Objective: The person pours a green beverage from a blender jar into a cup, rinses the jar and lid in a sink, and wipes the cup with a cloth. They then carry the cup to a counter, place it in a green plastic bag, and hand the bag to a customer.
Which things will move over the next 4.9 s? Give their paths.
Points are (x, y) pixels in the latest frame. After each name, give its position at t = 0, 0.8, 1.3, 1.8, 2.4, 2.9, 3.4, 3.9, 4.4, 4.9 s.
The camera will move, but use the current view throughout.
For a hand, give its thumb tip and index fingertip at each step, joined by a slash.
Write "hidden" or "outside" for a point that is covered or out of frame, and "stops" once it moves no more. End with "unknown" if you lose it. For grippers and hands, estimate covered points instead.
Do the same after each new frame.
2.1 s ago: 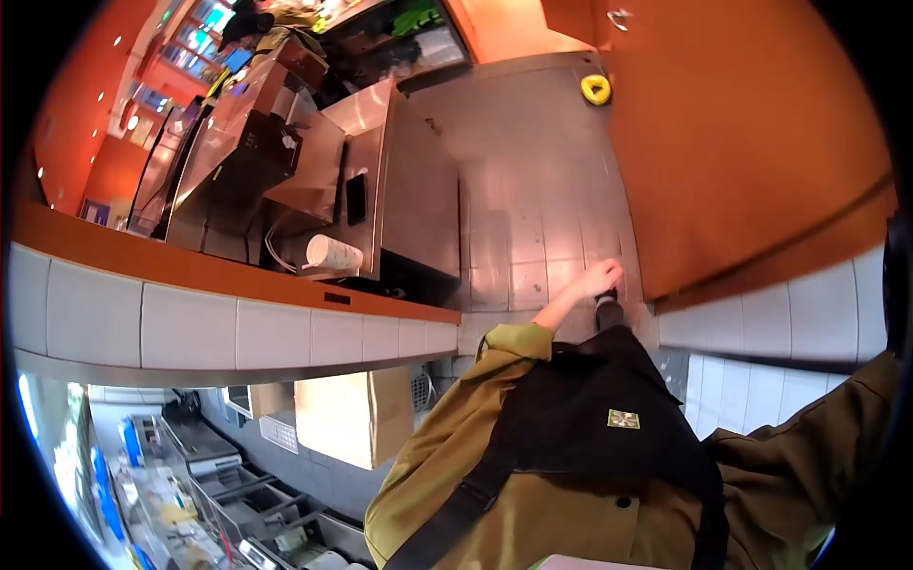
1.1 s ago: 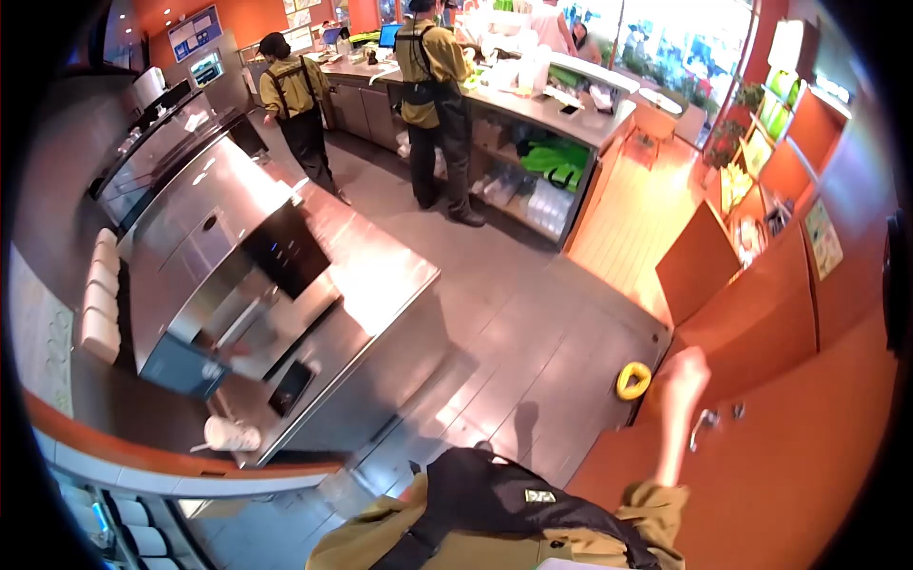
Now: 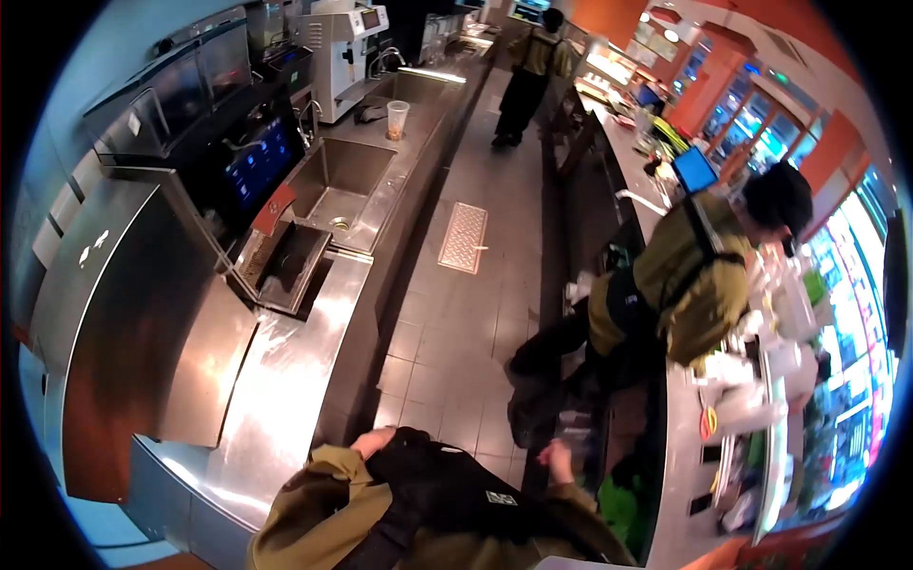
clear blender sound cover: (214, 64) (214, 64) outside outside (316, 10) hidden hidden hidden hidden hidden
clear blender jar: hidden hidden hidden (290, 16) (395, 64) (375, 98) (375, 101) (391, 109) (417, 92) (370, 112)
black blender lid: hidden hidden hidden outside (374, 61) (350, 77) (341, 202) (333, 230) stops
clear plastic cup: (397, 120) (397, 120) (397, 120) (397, 120) (397, 120) (397, 120) (397, 120) (397, 120) (384, 114) (357, 166)
left hand: (406, 449)/(404, 442) (330, 51)/(324, 32) (295, 17)/(301, 3) outside (333, 39)/(326, 44) (357, 58)/(358, 65) (334, 169)/(334, 179) (359, 164)/(355, 164) (392, 110)/(373, 109) (355, 166)/(343, 160)
right hand: (555, 440)/(543, 454) (481, 164)/(481, 170) (359, 61)/(355, 62) (300, 9)/(300, 11) (400, 60)/(402, 60) (393, 96)/(394, 94) (398, 95)/(400, 93) (417, 104)/(419, 100) (435, 83)/(437, 78) (381, 112)/(375, 113)

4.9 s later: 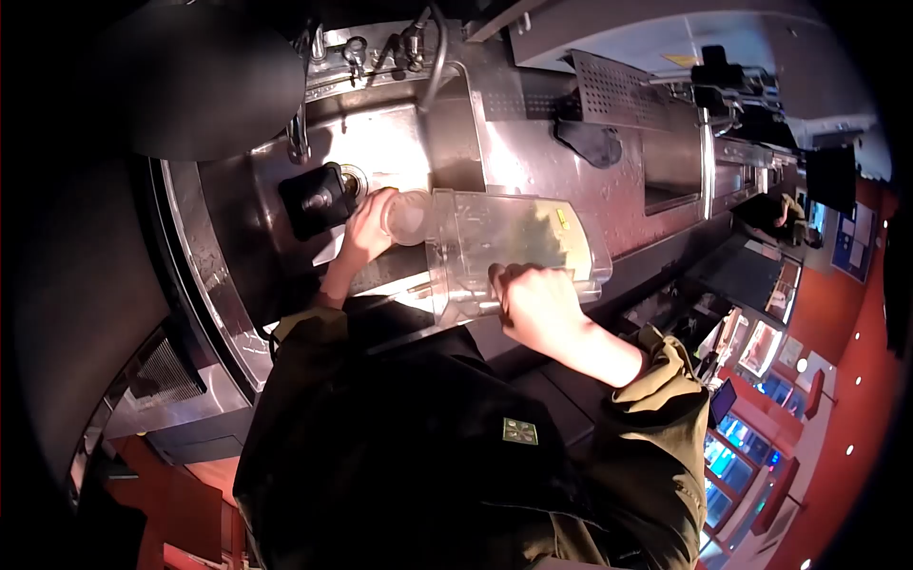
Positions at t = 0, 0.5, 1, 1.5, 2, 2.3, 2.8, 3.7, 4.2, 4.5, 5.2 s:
clear blender jar: (514, 254) (516, 214) (505, 210) (509, 228) (523, 240) (521, 238) (517, 238) (514, 238) (508, 232) (501, 229) (501, 227)
clear plastic cup: (407, 218) (431, 213) (430, 210) (433, 213) (442, 223) (448, 222) (442, 228) stops
left hand: (396, 226)/(394, 191) (426, 219)/(424, 184) (422, 220)/(424, 183) (422, 221)/(423, 186) (428, 231)/(430, 192) (437, 231)/(436, 194) (435, 233)/(432, 197) (437, 232)/(430, 196) (434, 227)/(428, 189) (431, 232)/(427, 194) (432, 230)/(426, 197)
right hand: (514, 301)/(506, 283) (507, 261)/(505, 252) (517, 253)/(521, 237) (536, 273)/(544, 264) (553, 284)/(561, 271) (542, 284)/(558, 278) (558, 280)/(557, 271) (547, 287)/(551, 269) (548, 276)/(551, 257) (524, 272)/(528, 254) (531, 271)/(525, 255)

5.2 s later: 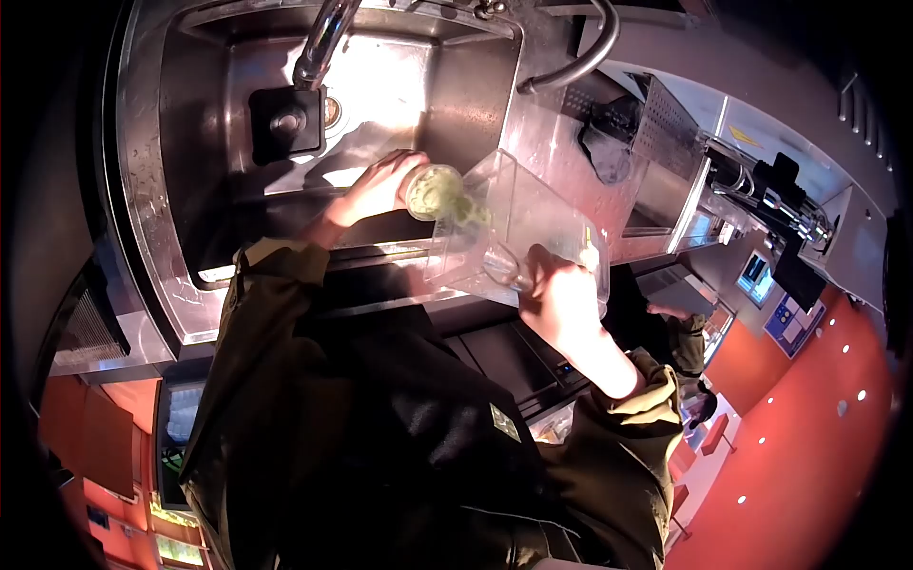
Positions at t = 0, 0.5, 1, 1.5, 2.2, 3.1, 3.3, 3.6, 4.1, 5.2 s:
clear blender jar: (516, 235) (508, 229) (518, 220) (519, 206) (527, 207) (519, 198) (522, 198) (522, 212) (512, 219) (345, 148)
clear plastic cup: (432, 192) (428, 185) (428, 184) (425, 174) (425, 176) (423, 171) (421, 167) (419, 149) (395, 160) (220, 179)
left hand: (419, 198)/(426, 161) (415, 187)/(421, 150) (415, 190)/(423, 150) (411, 183)/(418, 145) (413, 181)/(421, 144) (414, 183)/(415, 142) (411, 173)/(409, 134) (411, 164)/(405, 123) (382, 163)/(377, 124) (240, 188)/(194, 160)
right hand: (533, 292)/(535, 276) (521, 297)/(530, 277) (530, 283)/(528, 268) (501, 262)/(503, 258) (508, 259)/(508, 261) (535, 269)/(538, 247) (550, 265)/(562, 250) (568, 275)/(579, 259) (548, 258)/(561, 247) (392, 146)/(406, 143)

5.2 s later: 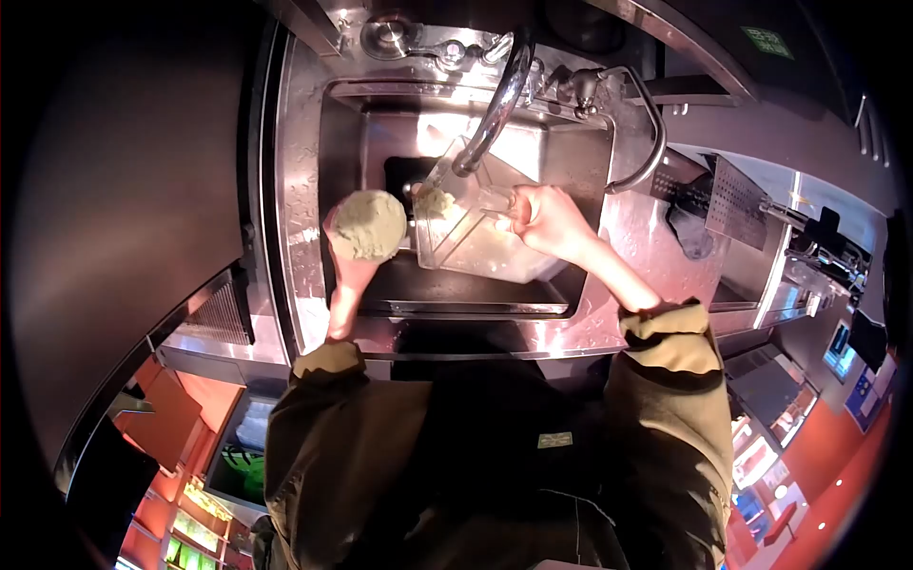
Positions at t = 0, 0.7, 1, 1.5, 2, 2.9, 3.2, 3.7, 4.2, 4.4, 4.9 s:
clear blender jar: (482, 221) (481, 192) (472, 190) (487, 225) (537, 290) (494, 245) (456, 178) (473, 214) stops
clear plastic cup: (368, 227) (377, 249) (379, 253) (355, 239) (447, 243) (333, 243) (327, 261) (336, 275) (365, 283) (377, 290) (350, 270)
left hand: (385, 238)/(348, 207) (379, 248)/(377, 209) (417, 259)/(384, 211) (372, 252)/(346, 222) (432, 239)/(431, 212) (357, 256)/(332, 225) (354, 270)/(326, 244) (383, 280)/(346, 245) (408, 301)/(376, 248) (421, 313)/(400, 251) (407, 278)/(359, 233)
right hand: (517, 224)/(528, 222) (498, 241)/(491, 234) (490, 242)/(490, 233) (522, 241)/(538, 250) (526, 280)/(589, 258) (508, 253)/(542, 248) (495, 226)/(491, 222) (507, 230)/(507, 216) (536, 98)/(546, 67) (534, 174)/(534, 154) (456, 271)/(427, 243)

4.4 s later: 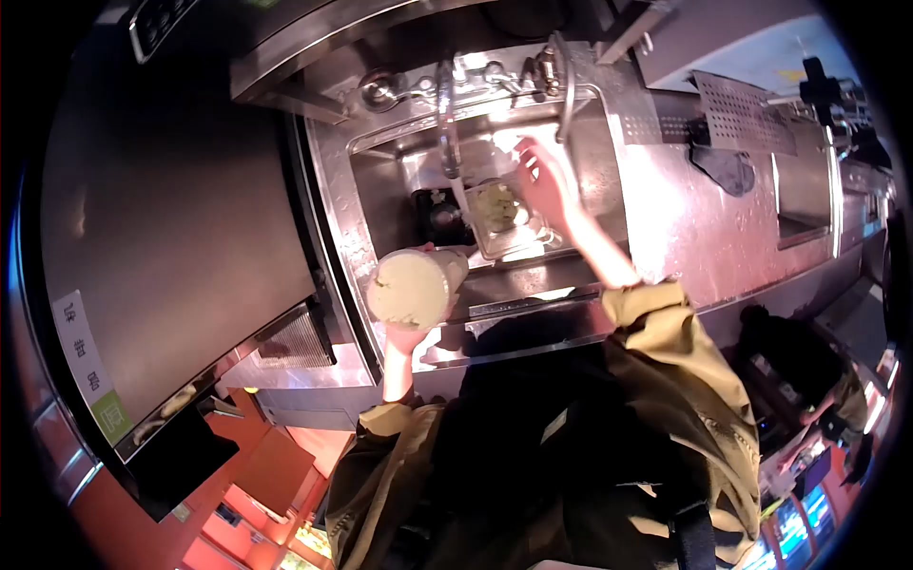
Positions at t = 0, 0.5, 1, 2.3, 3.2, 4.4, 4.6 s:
clear plastic cup: (412, 288) (389, 277) (404, 276) (621, 235) (600, 233) (414, 267) (392, 266)
left hand: (457, 302)/(423, 252) (439, 275)/(392, 247) (457, 277)/(400, 245) (513, 207)/(508, 186) (530, 221)/(546, 206) (449, 282)/(379, 255) (424, 280)/(354, 262)
right hand: (522, 158)/(515, 141) (459, 252)/(430, 235) (492, 240)/(446, 220) (592, 266)/(592, 230) (555, 271)/(561, 240) (472, 201)/(458, 183) (445, 189)/(427, 185)

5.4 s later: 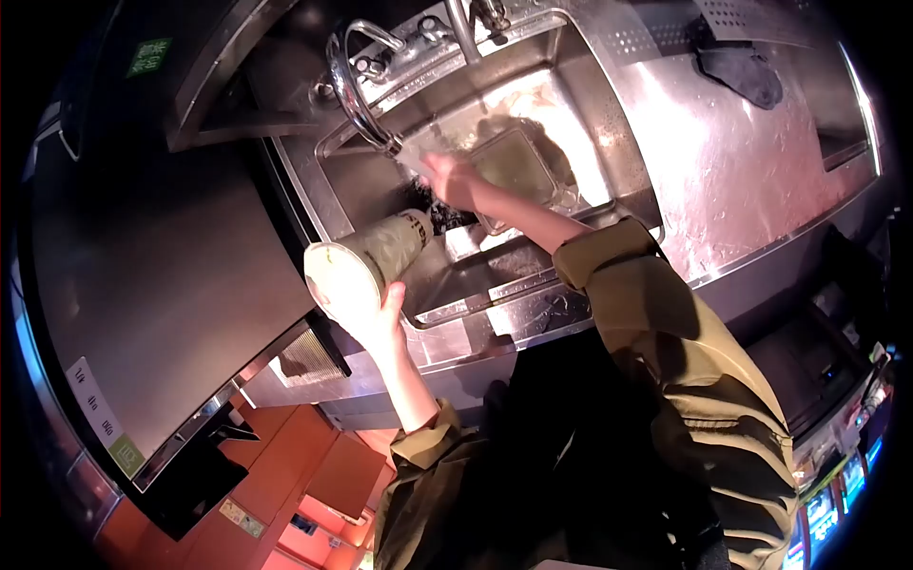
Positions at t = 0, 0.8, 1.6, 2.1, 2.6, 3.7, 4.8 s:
clear blender jar: (514, 171) (504, 180) stops
clear plastic cup: (359, 266) (362, 320) (397, 361) hidden hidden hidden hidden
left hand: (398, 280)/(316, 274) (414, 335)/(318, 314) (475, 404)/(339, 337) unknown
right hand: (421, 170)/(423, 171) (514, 135)/(532, 112) (647, 150)/(652, 144) unknown

